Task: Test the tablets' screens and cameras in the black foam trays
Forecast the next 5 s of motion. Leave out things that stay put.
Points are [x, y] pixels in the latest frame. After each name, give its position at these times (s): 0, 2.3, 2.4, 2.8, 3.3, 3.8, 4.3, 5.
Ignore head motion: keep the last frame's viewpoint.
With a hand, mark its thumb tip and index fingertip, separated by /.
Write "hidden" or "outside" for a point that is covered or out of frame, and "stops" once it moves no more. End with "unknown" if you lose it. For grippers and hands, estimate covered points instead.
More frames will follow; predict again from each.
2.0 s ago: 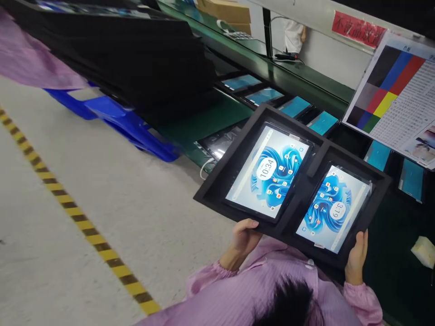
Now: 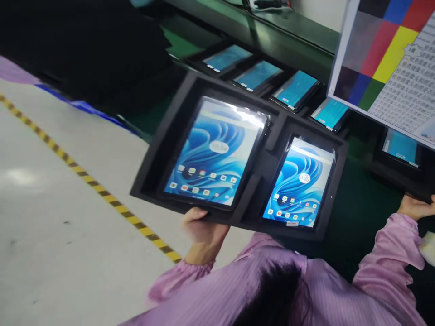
black foam tray with two tablets: [250, 168] hidden hidden [244, 152] stops
black foam tray with two tablets: [411, 161] [342, 219] stops
tablet with protective film: [401, 148] [323, 196] stops
right hand: [434, 199]/[429, 181] [312, 204]/[309, 193] [310, 203]/[307, 193] [353, 219]/[366, 206] [374, 237]/[396, 226] [350, 236]/[367, 217] [364, 236]/[385, 219] [371, 234]/[389, 221]

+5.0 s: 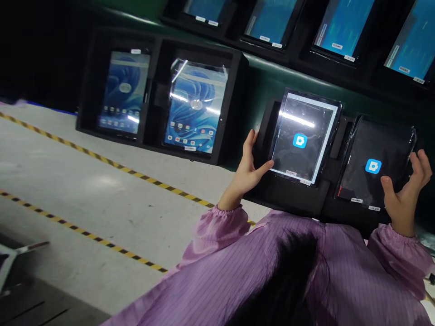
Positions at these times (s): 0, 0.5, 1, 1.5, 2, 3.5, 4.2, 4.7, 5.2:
black foam tray with two tablets: [334, 163] [334, 163] [334, 163] [334, 163] [334, 163] [334, 163] [334, 163] [334, 163] [323, 173]
tablet with protective film: [304, 139] [304, 139] [304, 139] [304, 139] [304, 139] [304, 139] [301, 135] [294, 162] [285, 160]
tablet with protective film: [375, 164] [375, 164] [375, 164] [375, 164] [375, 164] [375, 164] [375, 164] [375, 164] [366, 168]
right hand: [379, 178]/[411, 154] [380, 176]/[409, 152] [378, 174]/[406, 151] [377, 174]/[407, 151] [376, 173]/[406, 151] [369, 170]/[413, 147] [370, 185]/[404, 162] [372, 174]/[408, 154] [403, 165]/[395, 163]

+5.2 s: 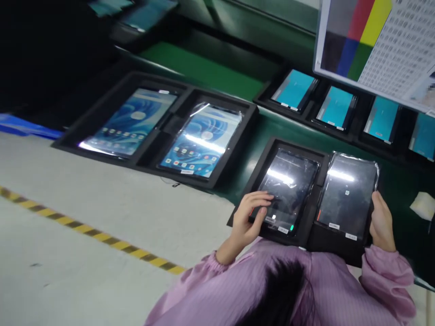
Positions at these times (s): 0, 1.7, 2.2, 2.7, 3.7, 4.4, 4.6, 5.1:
black foam tray with two tablets: [311, 201] [270, 228] [270, 228] [318, 208] [317, 194] stops
tablet with protective film: [347, 196] [351, 137] [335, 177] [350, 215] [346, 203] stops
small white wiping pad: [423, 206] [423, 206] [423, 206] [423, 206] [423, 206] [408, 203] [400, 210] [380, 211]
left hand: [264, 207]/[269, 207] [339, 230]/[283, 155] [336, 245]/[311, 153] [244, 190]/[243, 186] [299, 212]/[305, 204] [328, 191]/[331, 186] [337, 182]/[336, 178] [336, 239]/[339, 237]

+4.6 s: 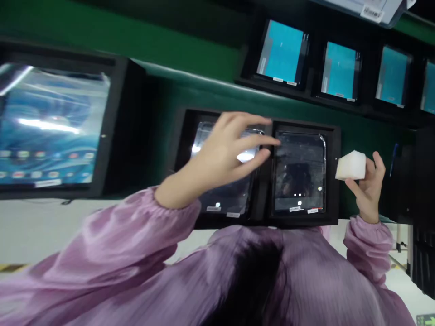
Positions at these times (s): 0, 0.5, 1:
small white wiping pad: [351, 167] [331, 173] [330, 172]
left hand: [270, 151]/[277, 146] [292, 211]/[298, 208] [291, 218]/[298, 211]
right hand: [345, 177]/[370, 154] [330, 182]/[335, 171] [330, 182]/[335, 170]

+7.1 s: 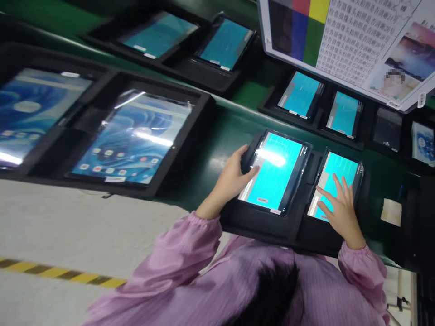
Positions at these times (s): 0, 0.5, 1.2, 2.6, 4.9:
black foam tray with two tablets: [299, 197] [296, 192] [296, 192] [310, 191] [302, 192]
left hand: [261, 168]/[247, 145] [281, 141]/[276, 126] [280, 125]/[280, 122] [245, 195]/[243, 163] [305, 178]/[311, 159]
right hand: [321, 199]/[319, 189] [372, 173]/[375, 169] [394, 152]/[408, 151] [328, 204]/[366, 178] unknown

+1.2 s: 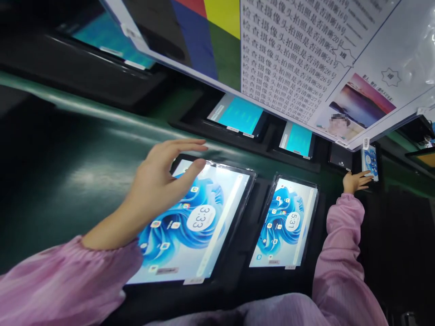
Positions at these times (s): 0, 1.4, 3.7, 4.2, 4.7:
black foam tray with two tablets: [235, 234] [259, 232] [248, 235] stops
left hand: [203, 159]/[208, 150] [132, 276]/[132, 218] [234, 258]/[247, 220] [179, 282]/[196, 213] [220, 173]/[224, 154]
right hand: [349, 169]/[360, 168] [281, 248]/[323, 212] unknown

